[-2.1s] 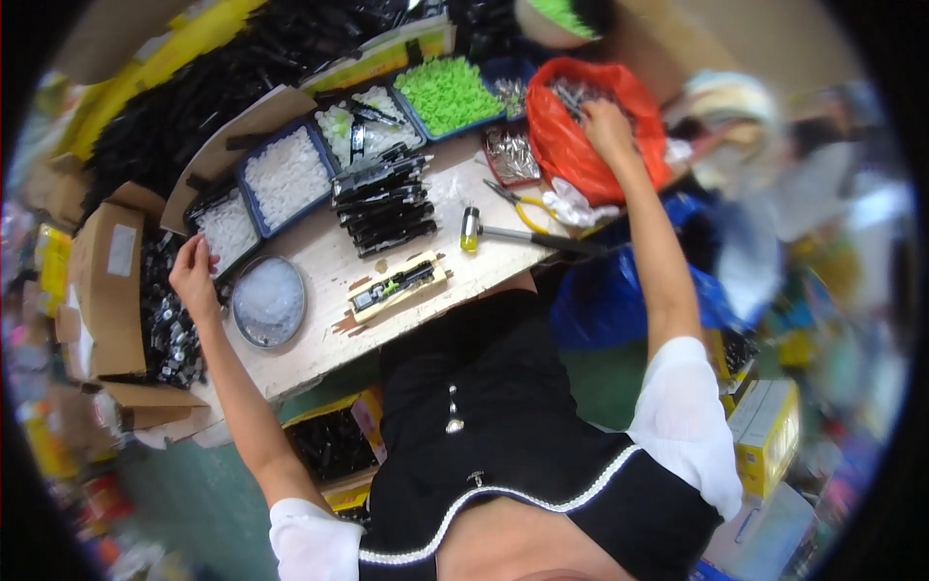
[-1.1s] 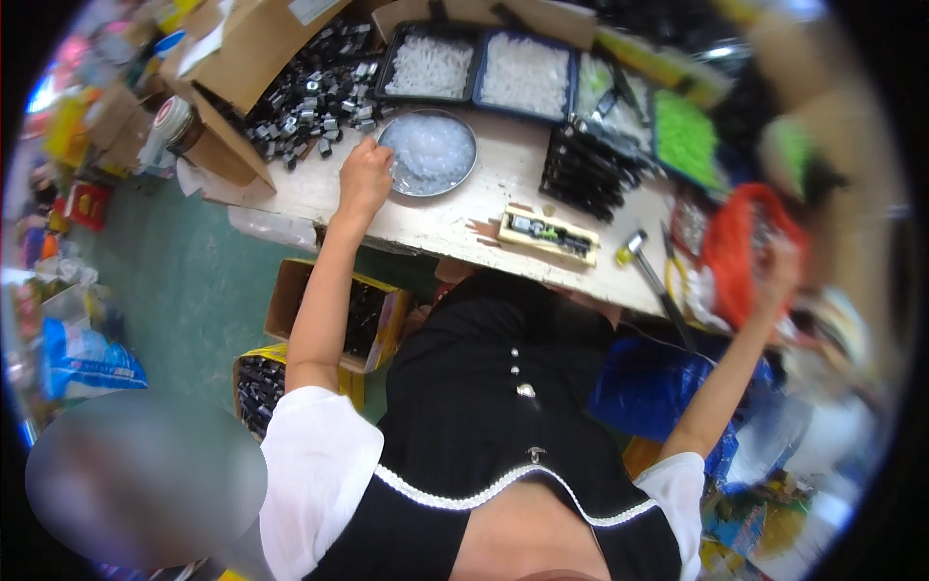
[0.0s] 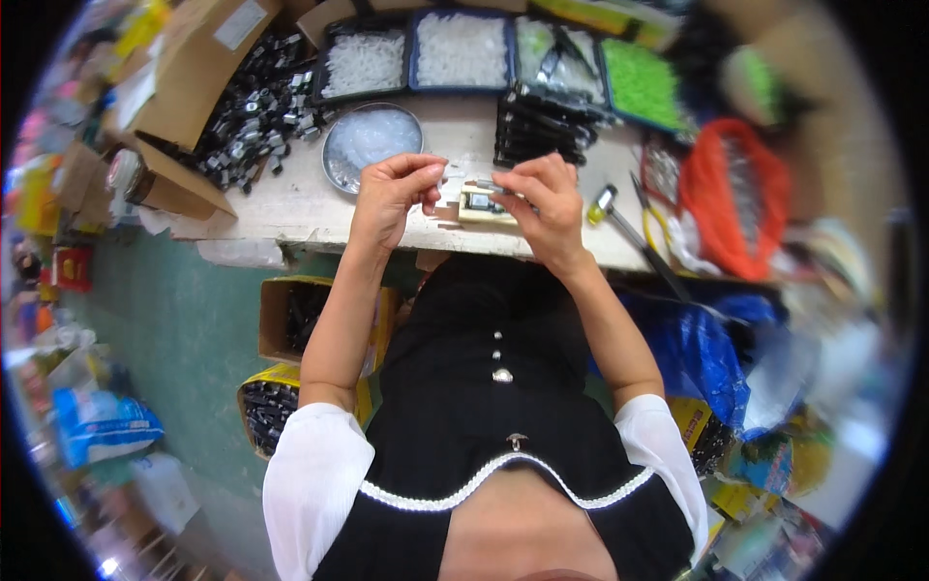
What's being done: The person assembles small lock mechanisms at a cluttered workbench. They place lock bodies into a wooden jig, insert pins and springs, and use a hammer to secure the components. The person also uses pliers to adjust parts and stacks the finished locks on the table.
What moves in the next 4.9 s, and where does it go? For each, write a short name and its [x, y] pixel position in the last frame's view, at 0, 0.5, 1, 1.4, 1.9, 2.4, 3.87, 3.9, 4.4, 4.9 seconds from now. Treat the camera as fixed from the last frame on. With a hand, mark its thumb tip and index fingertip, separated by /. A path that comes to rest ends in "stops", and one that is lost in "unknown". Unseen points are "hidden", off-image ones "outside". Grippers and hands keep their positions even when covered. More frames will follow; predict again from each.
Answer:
small metal spring: [485, 184] [480, 186] [503, 197] [543, 208] [538, 208] stops
small white plastic pin: [449, 171] [463, 180] [484, 194] hidden hidden hidden hidden hidden hidden hidden
left hand: [439, 167]/[443, 163] [458, 175]/[462, 173] [482, 183]/[490, 182] [505, 210]/[507, 189] [507, 212]/[509, 189] [506, 212]/[506, 189] [507, 213]/[502, 213] stops
right hand: [498, 197]/[500, 182] [505, 204]/[501, 187] [525, 212]/[525, 196] [560, 218]/[564, 201] [552, 217]/[555, 202] [543, 214]/[546, 199] [559, 222]/[544, 215] stops

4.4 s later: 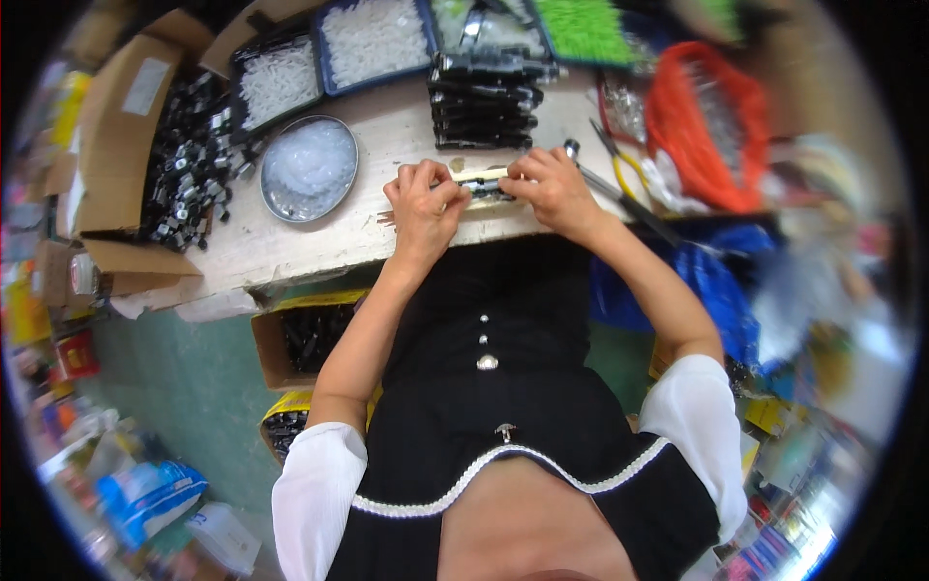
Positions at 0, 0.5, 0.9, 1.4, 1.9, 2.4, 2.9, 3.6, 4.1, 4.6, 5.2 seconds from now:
hammer with yellow tip and black grip: [621, 198] [621, 198] [621, 198] [621, 198] [621, 198] [621, 198] [621, 198] [610, 194] [581, 219] [578, 213] [592, 205]
black lock cover: [502, 13] [502, 13] [502, 13] outside [524, 27] [451, 187] [450, 191] [473, 192] stops
left hand: [465, 198]/[459, 199] [465, 196]/[460, 196] [464, 198]/[460, 197] [466, 200]/[463, 198] [463, 202]/[451, 178] [429, 207]/[411, 171] [425, 205]/[427, 171] [424, 203]/[442, 183] [423, 205]/[464, 187] [431, 194]/[469, 186] [425, 190]/[454, 153]
right hand: [527, 191]/[508, 186] [529, 188]/[508, 184] [525, 187]/[508, 186] [502, 4]/outside [513, 47]/[525, 13] [460, 197]/[456, 175] [459, 198]/[455, 176] [599, 189]/[602, 174] [551, 204]/[549, 188] [536, 192]/[545, 186] [551, 176]/[552, 162]

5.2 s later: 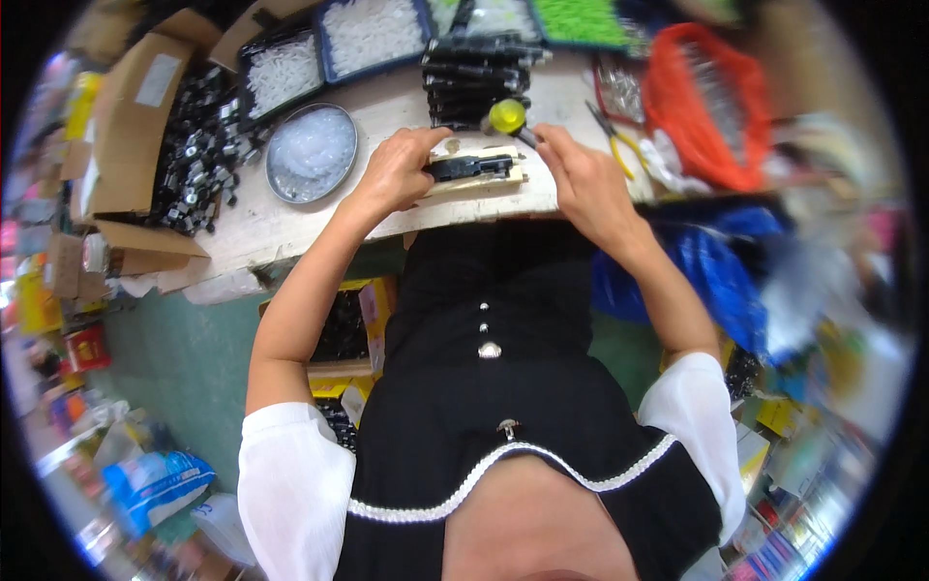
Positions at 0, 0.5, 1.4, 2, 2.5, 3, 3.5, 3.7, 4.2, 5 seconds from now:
hammer with yellow tip and black grip: [569, 164] [511, 171] [522, 171] [565, 179] [586, 155] stops
yellow-handled pliers: [614, 138] [614, 138] [614, 138] [614, 138] [614, 138] [626, 144] [648, 188] [606, 208] [515, 244] [468, 272]
black lock body: [469, 170] [469, 170] [469, 170] [473, 167] [452, 148] [447, 192] [462, 212] [459, 219] [452, 234] [409, 299]
black lock cover: [469, 166] [469, 166] [469, 166] [473, 164] [453, 146] [447, 193] [464, 213] [461, 220] [452, 235] [407, 301]
left hand: [423, 171]/[452, 136] [428, 182]/[420, 126] [428, 196]/[416, 143] [465, 183]/[464, 134] [452, 161]/[450, 126] [448, 178]/[453, 157] [465, 193]/[471, 172] [461, 202]/[467, 183] [465, 222]/[462, 197] [427, 261]/[441, 263]
right hand: [541, 151]/[543, 138] [478, 157]/[481, 153] [496, 155]/[506, 158] [534, 168]/[545, 168] [601, 146]/[602, 138] [628, 156]/[629, 157] [645, 215]/[608, 182] [592, 215]/[573, 220] [505, 250]/[507, 235] [483, 275]/[491, 261]

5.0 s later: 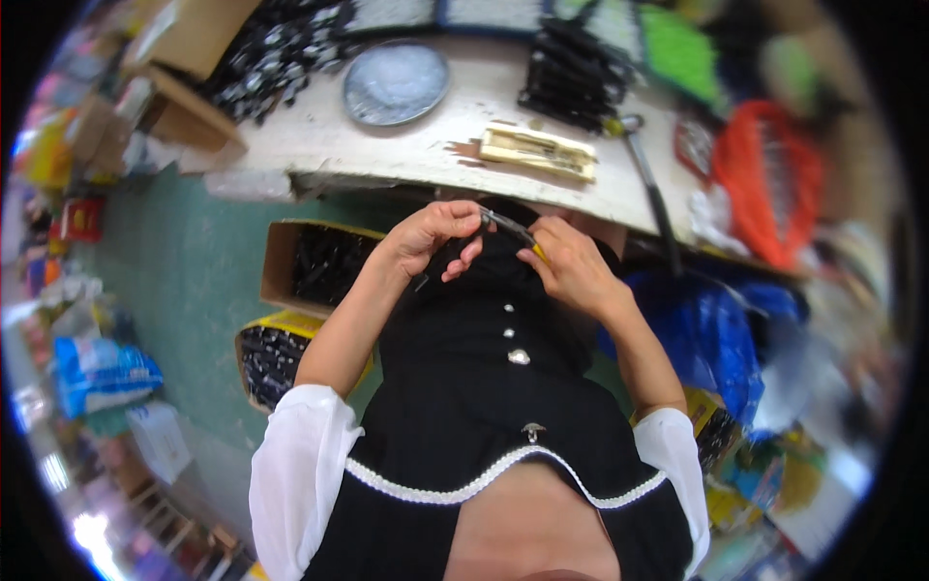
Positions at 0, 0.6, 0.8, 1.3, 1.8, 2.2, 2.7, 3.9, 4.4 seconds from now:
yellow-handled pliers: [528, 238] [555, 221] [577, 222] [602, 186] [596, 181] [587, 189] [575, 202] [604, 220] [594, 171]
black lock body: hidden [589, 39] [595, 44] [512, 110] [519, 167] [505, 171] [498, 180] hidden hidden
black lock body: hidden hidden hidden hidden hidden hidden [593, 45] [597, 50] [500, 155]
left hand: [478, 221]/[488, 230] [514, 103]/[518, 77] [587, 61]/[603, 46] [506, 93]/[512, 72] [525, 179]/[533, 159] [521, 172]/[522, 152] [512, 180]/[516, 177] [586, 59]/[595, 39] [518, 154]/[522, 135]
right hand: [524, 256]/[537, 246] [534, 245]/[544, 237] [546, 248]/[556, 240] [561, 213]/[569, 205] [559, 208]/[568, 204] [554, 216]/[567, 210] [544, 230]/[560, 226] [565, 243]/[575, 238] [555, 198]/[566, 194]

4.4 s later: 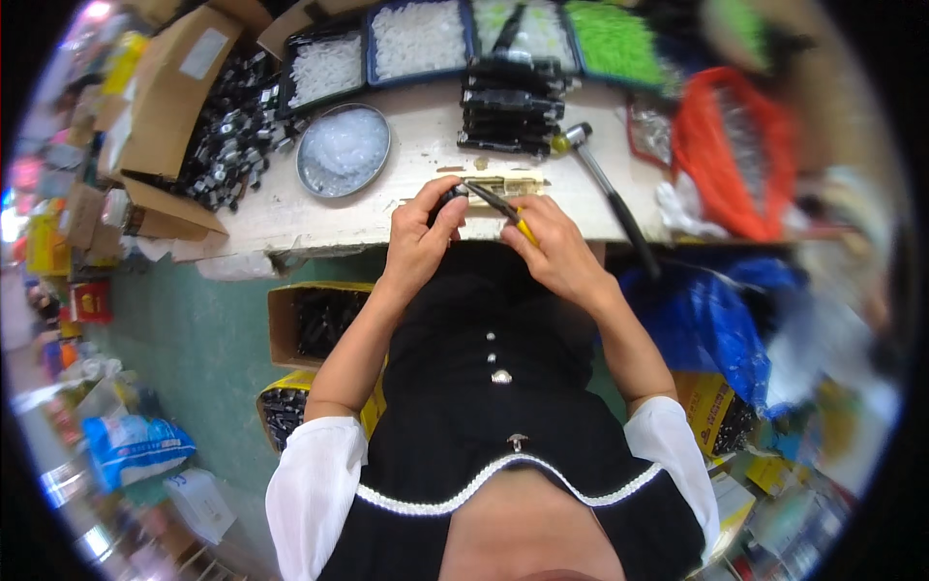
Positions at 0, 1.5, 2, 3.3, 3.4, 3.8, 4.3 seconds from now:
yellow-handled pliers: [514, 216] [527, 251] [519, 203] [501, 254] [513, 252] [535, 227] [510, 213]
black lock body: [514, 67] [524, 53] [441, 193] hidden hidden hidden hidden
black lock body: hidden hidden [515, 84] [515, 84] [512, 80] [439, 113] [437, 204]
left hand: [460, 202]/[463, 180] [523, 62]/[533, 39] [459, 187]/[463, 168] [488, 139]/[485, 116] [521, 120]/[524, 98] [453, 102]/[453, 80] [458, 199]/[459, 175]
right hand: [506, 234]/[519, 226] [526, 267]/[537, 256] [510, 221]/[522, 214] [500, 271]/[514, 262] [512, 271]/[525, 263] [525, 243]/[537, 236] [504, 231]/[513, 225]

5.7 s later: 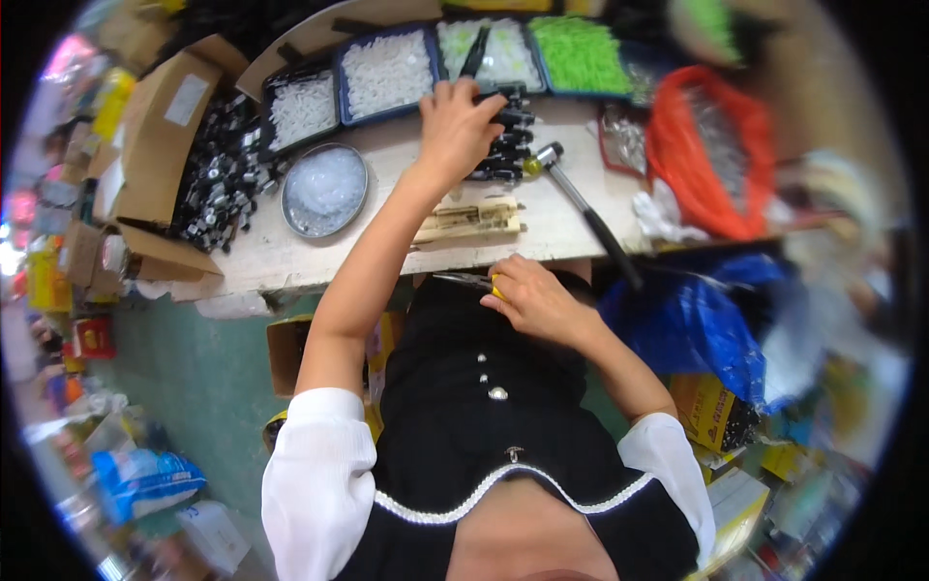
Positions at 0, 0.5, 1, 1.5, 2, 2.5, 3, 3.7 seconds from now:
yellow-handled pliers: [486, 283] [503, 235] [497, 236] [493, 252] [471, 273] [497, 272] [512, 227] [496, 236]
black lock body: [480, 92] [410, 202] [428, 229] [417, 268] [333, 325] hidden hidden hidden
black lock body: hidden [481, 95] [481, 95] [481, 95] [481, 95] [490, 87] [417, 183] [432, 230]
left hand: [491, 132]/[492, 112] [409, 173]/[417, 152] [446, 223]/[445, 201] [439, 237]/[450, 236] [341, 328]/[326, 309] [508, 88]/[504, 67] [425, 149]/[428, 130] [450, 225]/[446, 206]
right hand: [486, 303]/[501, 293] [495, 252]/[506, 247] [490, 253]/[503, 248] [487, 270]/[503, 264] [473, 294]/[486, 283] [495, 292]/[509, 283] [504, 245]/[513, 234] [486, 256]/[504, 253]

